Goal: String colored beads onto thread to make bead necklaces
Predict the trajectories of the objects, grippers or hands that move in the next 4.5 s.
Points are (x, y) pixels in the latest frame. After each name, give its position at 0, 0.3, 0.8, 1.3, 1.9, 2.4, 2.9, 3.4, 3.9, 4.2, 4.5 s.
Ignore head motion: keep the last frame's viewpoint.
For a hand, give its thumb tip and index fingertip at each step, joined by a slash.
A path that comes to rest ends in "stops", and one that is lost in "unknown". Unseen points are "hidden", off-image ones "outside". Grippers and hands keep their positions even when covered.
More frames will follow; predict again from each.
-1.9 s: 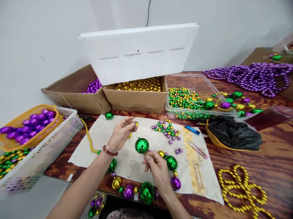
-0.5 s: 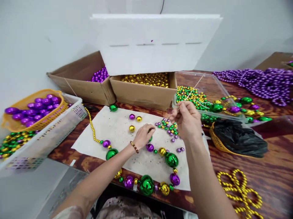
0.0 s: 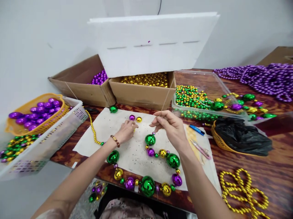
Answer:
multicolored bead necklace: (147, 186) (150, 185) (146, 184) (145, 185) (145, 185) (148, 183) (151, 181) (150, 180) (146, 177) (145, 178) (145, 179)
long beading needle: (165, 101) (150, 115) (134, 130) (131, 138) (132, 139) (132, 132) (132, 125) stops
medium gold bead: (134, 125) (131, 128) (124, 125) (122, 121) (126, 124) (137, 136) (137, 136) stops
small green bead: hidden hidden hidden hidden hidden hidden hidden (158, 118) (128, 112) stops
left hand: (132, 130)/(139, 129) (130, 131)/(134, 129) (124, 122)/(127, 120) (121, 117)/(123, 120) (125, 122)/(126, 120) (139, 122)/(143, 126) (158, 127)/(162, 126) (158, 121)/(158, 119) (128, 111)/(130, 111) (127, 112)/(127, 112) (129, 116)/(129, 110)
right hand: (158, 116)/(155, 116) (143, 110)/(140, 111) (134, 142)/(133, 144) (136, 152)/(132, 153) (135, 148)/(131, 150) (137, 144)/(134, 146) (138, 145)/(135, 146) (137, 144)/(134, 146) stops

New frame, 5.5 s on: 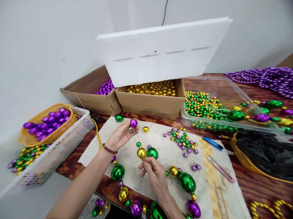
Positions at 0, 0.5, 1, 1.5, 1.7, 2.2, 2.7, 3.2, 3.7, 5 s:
multicolored bead necklace: (156, 209) (155, 210) (156, 210) (162, 210) (162, 208) (163, 211) (156, 211) (155, 213) (155, 215) outside
long beading needle: (136, 137) (135, 137) (138, 140) (139, 145) (140, 145) (144, 142) (137, 142) (135, 144) (134, 143) (154, 114)
medium gold bead: (141, 153) (141, 154) (142, 153) (146, 154) (146, 154) (149, 153) (142, 155) (139, 157) (138, 155) (133, 147)
small green bead: (139, 144) (137, 145) (139, 144) (145, 147) (145, 148) (148, 146) (138, 147) (134, 148) (133, 147) hidden
medium purple bead: (134, 123) (130, 124) (135, 132) (139, 141) (139, 141) (143, 138) (135, 139) (132, 140) (131, 140) hidden
left hand: (132, 120)/(134, 121) (128, 121)/(130, 121) (133, 132)/(136, 126) (155, 130)/(158, 129) (171, 138)/(171, 139) (172, 137)/(173, 137) (127, 125)/(129, 124) (124, 126)/(126, 125) (126, 128)/(128, 125) (143, 131)/(146, 131)
right hand: (144, 160)/(142, 164) (144, 162)/(142, 165) (144, 158)/(142, 162) (147, 158)/(146, 161) (148, 159)/(146, 162) (150, 158)/(148, 163) (145, 160)/(145, 167) (142, 161)/(143, 168) (142, 160)/(143, 164) (154, 109)/(156, 113)

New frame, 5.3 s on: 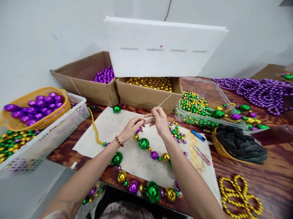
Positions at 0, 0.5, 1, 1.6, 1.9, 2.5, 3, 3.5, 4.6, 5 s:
multicolored bead necklace: (152, 192) (153, 193) (154, 195) (153, 191) (154, 189) (154, 187) (156, 190) (157, 192) (155, 189) (156, 186)
long beading needle: (164, 102) (157, 99) (160, 95) (160, 94) (160, 103) (156, 112) (161, 112) (158, 120) (150, 132) (150, 130)
medium gold bead: (136, 136) (136, 136) (148, 150) stops
medium purple bead: (138, 129) (141, 134) (144, 139) (139, 143) stops
large green bead: (117, 109) (117, 109) (117, 109) (117, 109) (117, 109) (116, 108) (130, 125) (134, 121) (142, 112) (148, 116)
left hand: (145, 121)/(145, 123) (141, 127)/(144, 126) (146, 132)/(147, 133) (138, 134)/(140, 136) (141, 120)/(140, 119) (121, 109)/(115, 104) (130, 128)/(135, 122) (138, 125)/(134, 118) (139, 103)/(142, 106) (146, 110)/(147, 108)
right hand: (151, 109)/(152, 112) (151, 109)/(152, 113) (156, 108)/(154, 113) (156, 110)/(154, 114) (157, 119)/(155, 119) (156, 126)/(154, 126) (161, 128)/(159, 128) (159, 134)/(157, 136) (155, 143)/(151, 145) (154, 138)/(150, 139)

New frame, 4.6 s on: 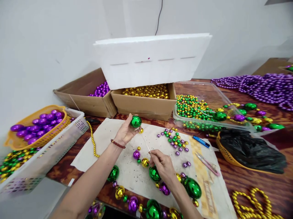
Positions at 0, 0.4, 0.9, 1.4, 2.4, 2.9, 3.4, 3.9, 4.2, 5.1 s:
multicolored bead necklace: (153, 209) (153, 206) (156, 212) (159, 209) (158, 208) (153, 203) (153, 205) (154, 208) (154, 212) (154, 213)
long beading needle: (146, 142) (146, 140) (152, 124) (152, 125) (157, 120) (148, 130) (147, 131) (145, 119) (151, 117) (174, 122)
large green bead: (136, 122) (140, 126) (157, 136) (162, 140) (163, 133) (154, 138) (153, 140) (153, 132) (154, 132) (154, 142)
small purple bead: hidden hidden hidden hidden (153, 120) (141, 120) (141, 121) (148, 123) hidden hidden
left hand: (132, 114)/(136, 116) (137, 121)/(140, 118) (153, 126)/(155, 127) (163, 136)/(165, 135) (155, 119)/(156, 119) (141, 119)/(143, 117) (141, 119)/(143, 118) (149, 120)/(152, 122) (154, 119)/(156, 121) (162, 134)/(160, 140)
right hand: (152, 154)/(148, 156) (150, 149)/(146, 150) (157, 145)/(154, 149) (160, 148)/(157, 152) (163, 142)/(160, 145) (158, 147)/(156, 151) (159, 148)/(156, 152) (155, 139)/(157, 129) (153, 139)/(156, 127) (167, 126)/(166, 129)

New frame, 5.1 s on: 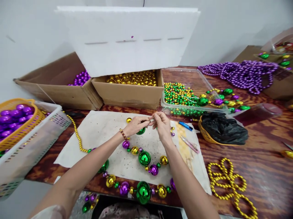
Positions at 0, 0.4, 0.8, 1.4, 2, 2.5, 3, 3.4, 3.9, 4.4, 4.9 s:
multicolored bead necklace: (143, 192) (143, 192) (144, 192) (145, 191) (145, 189) (144, 189) (146, 189) (148, 188) (147, 187) (145, 187) (145, 188)
long beading needle: (161, 109) (173, 111) (167, 114) (157, 118) (150, 127) (149, 126) (145, 114) (151, 117) (153, 116) (145, 122) (145, 122)
large green bead: (141, 130) (139, 135) (137, 139) (139, 137) stops
medium gold bead: (129, 120) (129, 120) (129, 120) (139, 116) (143, 109) (143, 110) (148, 123) (151, 130) (153, 128) (149, 131) (149, 131)
small green bead: hidden hidden hidden hidden hidden hidden hidden hidden (151, 115) (137, 110) (138, 111)
left hand: (149, 122)/(148, 128) (146, 134)/(146, 136) (144, 133)/(143, 132) (141, 117)/(141, 112) (144, 107)/(145, 105) (144, 108)/(145, 105) (149, 122)/(152, 119) (156, 124)/(157, 123) (157, 119)/(156, 117) (139, 108)/(141, 108) (140, 108)/(142, 107)
right hand: (154, 113)/(153, 116) (169, 116)/(167, 120) (165, 126)/(163, 130) (158, 135)/(156, 135) (154, 139)/(151, 141) (153, 139)/(150, 141) (152, 134)/(148, 136) (155, 136)/(152, 139) (156, 136)/(153, 135) (154, 137)/(150, 139) (154, 137)/(150, 138)

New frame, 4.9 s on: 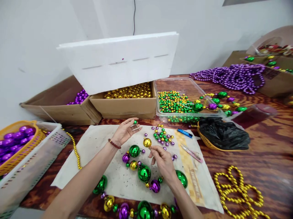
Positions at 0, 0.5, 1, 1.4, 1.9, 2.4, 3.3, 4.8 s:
multicolored bead necklace: (144, 210) (145, 214) (145, 215) (145, 215) (142, 216) (111, 191) (103, 171) (131, 188)
long beading needle: (142, 134) (143, 120) hidden hidden hidden hidden hidden hidden
medium gold bead: (147, 142) (147, 135) (146, 135) (123, 140) (109, 148) stops
small green bead: (135, 122) (146, 128) (130, 135) (117, 141) (102, 148) stops
left hand: (135, 121)/(137, 119) (147, 125)/(148, 126) (154, 130)/(153, 133) (130, 131)/(130, 134) (105, 136)/(107, 137) (100, 142)/(102, 146) (59, 109)/(55, 110) (98, 149)/(98, 149)
right hand: (151, 149)/(148, 151) (148, 140)/(152, 129) (156, 120)/(156, 125) (201, 119)/(197, 123) (180, 139)/(182, 144) (97, 135)/(101, 141) (96, 140)/(97, 145) (153, 132)/(152, 134)

